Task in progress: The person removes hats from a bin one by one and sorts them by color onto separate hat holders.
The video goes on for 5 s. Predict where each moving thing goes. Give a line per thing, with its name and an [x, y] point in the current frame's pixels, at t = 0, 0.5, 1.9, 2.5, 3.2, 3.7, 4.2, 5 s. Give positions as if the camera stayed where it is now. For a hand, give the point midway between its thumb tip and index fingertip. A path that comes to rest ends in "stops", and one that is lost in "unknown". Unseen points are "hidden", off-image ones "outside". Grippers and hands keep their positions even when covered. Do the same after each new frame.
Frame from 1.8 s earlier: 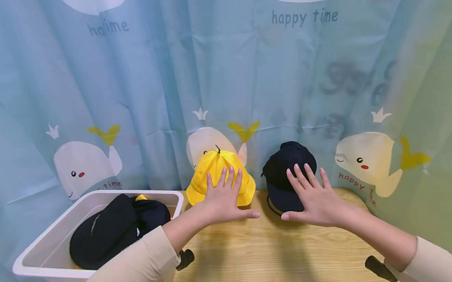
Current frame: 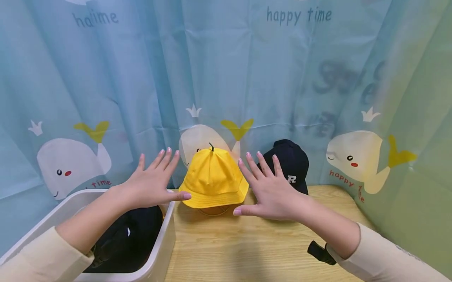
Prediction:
white plastic bin: [92, 237] [92, 237] [92, 237] [92, 237] [102, 234] [103, 235] [108, 237] [125, 237]
left hand: [184, 174] [160, 179] [103, 215] [74, 225] unknown
right hand: [236, 185] [218, 190] [164, 215] [137, 229] [132, 238] [135, 241] [146, 240] [163, 242]

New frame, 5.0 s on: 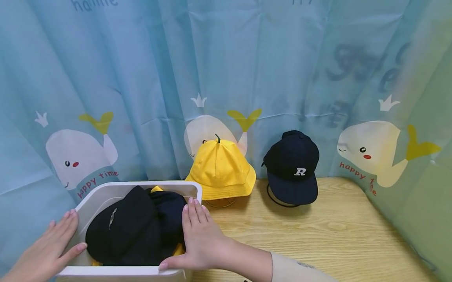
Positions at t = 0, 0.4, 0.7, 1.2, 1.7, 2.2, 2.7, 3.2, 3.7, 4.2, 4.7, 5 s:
white plastic bin: [132, 230] [141, 230] [146, 230] [155, 230] [162, 230] [172, 231] [175, 231] [186, 232] [200, 232] [216, 232] [232, 232] [241, 233]
left hand: [81, 228] [91, 229] [98, 229] [106, 231] [114, 231] [125, 230] [122, 232] [131, 232] [146, 231] [165, 236] [184, 236] [193, 237]
right hand: [170, 235] [182, 235] unknown

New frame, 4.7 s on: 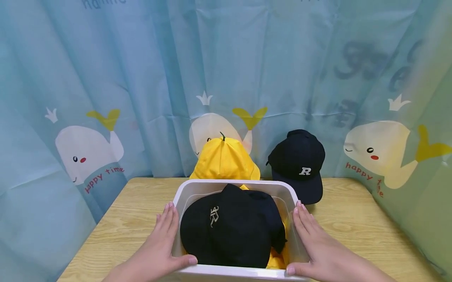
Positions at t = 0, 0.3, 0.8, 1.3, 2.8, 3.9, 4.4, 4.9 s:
white plastic bin: [235, 230] [245, 231] [264, 231] [272, 232] [283, 236] stops
black cap with gold gothic R: [227, 227] [227, 227] [227, 227] [227, 227] [227, 227] [273, 232] [288, 229] [299, 209]
left hand: [187, 232] [197, 233] [213, 234] [216, 236] [224, 242] [225, 242] [234, 242] [245, 230]
right hand: [289, 236] [302, 236] [324, 241] [334, 244] [300, 211] [277, 220] [276, 207] [292, 173]

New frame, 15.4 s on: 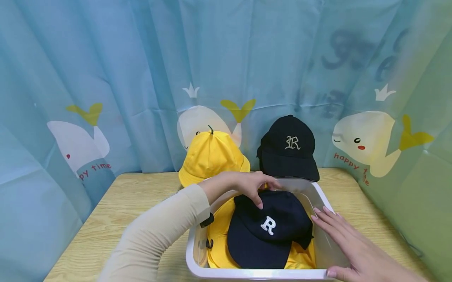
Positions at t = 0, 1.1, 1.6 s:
navy cap with white R: [268, 227] [265, 217] hidden

